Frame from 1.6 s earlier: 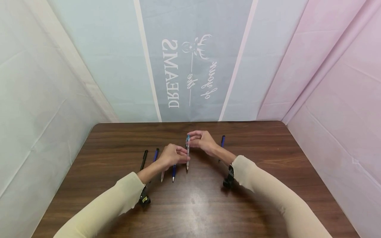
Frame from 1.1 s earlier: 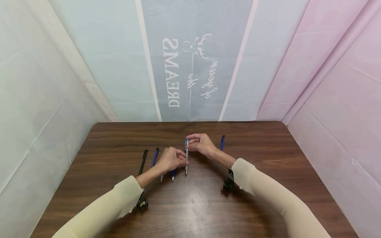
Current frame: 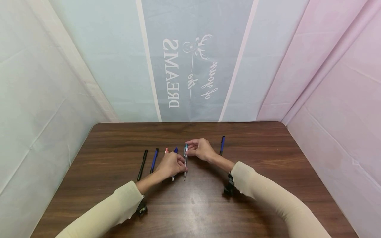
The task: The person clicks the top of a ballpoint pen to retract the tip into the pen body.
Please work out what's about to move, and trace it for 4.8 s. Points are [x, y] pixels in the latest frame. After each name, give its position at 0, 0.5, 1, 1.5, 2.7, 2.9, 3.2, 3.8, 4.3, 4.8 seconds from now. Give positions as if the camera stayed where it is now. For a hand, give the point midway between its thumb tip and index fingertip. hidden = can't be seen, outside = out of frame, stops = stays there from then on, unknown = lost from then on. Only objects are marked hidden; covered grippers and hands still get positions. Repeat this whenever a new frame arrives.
left hand: [189, 169] [189, 168] [189, 168] [189, 167] [200, 152] [203, 151] [207, 150] [214, 150] [220, 150] [223, 151]
right hand: [187, 150] [188, 150] [188, 152] [189, 150] [209, 141] [213, 139] [219, 137] [228, 134] [228, 135] [226, 137]

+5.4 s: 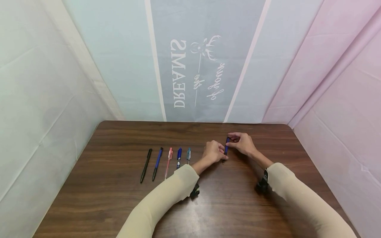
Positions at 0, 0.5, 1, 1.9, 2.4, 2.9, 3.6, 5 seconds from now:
blue pen with black grip: [226, 150] [226, 150] [226, 149] [226, 148] [226, 147] [225, 147] [222, 148] [217, 151]
left hand: [230, 155] [230, 155] [230, 155] [231, 153] [231, 151] [229, 151] [226, 151] [223, 152]
right hand: [231, 140] [232, 138] [230, 137] [231, 133] [228, 131] [224, 131] [222, 133] [220, 134]

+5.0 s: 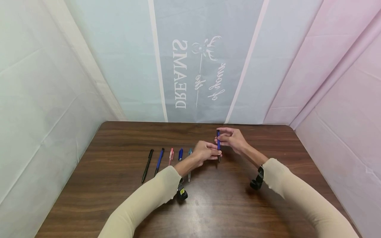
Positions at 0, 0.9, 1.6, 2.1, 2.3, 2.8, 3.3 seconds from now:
blue pen with black grip: [218, 147] [211, 152] [205, 157] [203, 160] [202, 161] stops
left hand: [224, 152] [216, 157] [209, 164] [207, 169] stops
right hand: [221, 134] [214, 138] [208, 143] [206, 148] [205, 149] [205, 152] [204, 153]

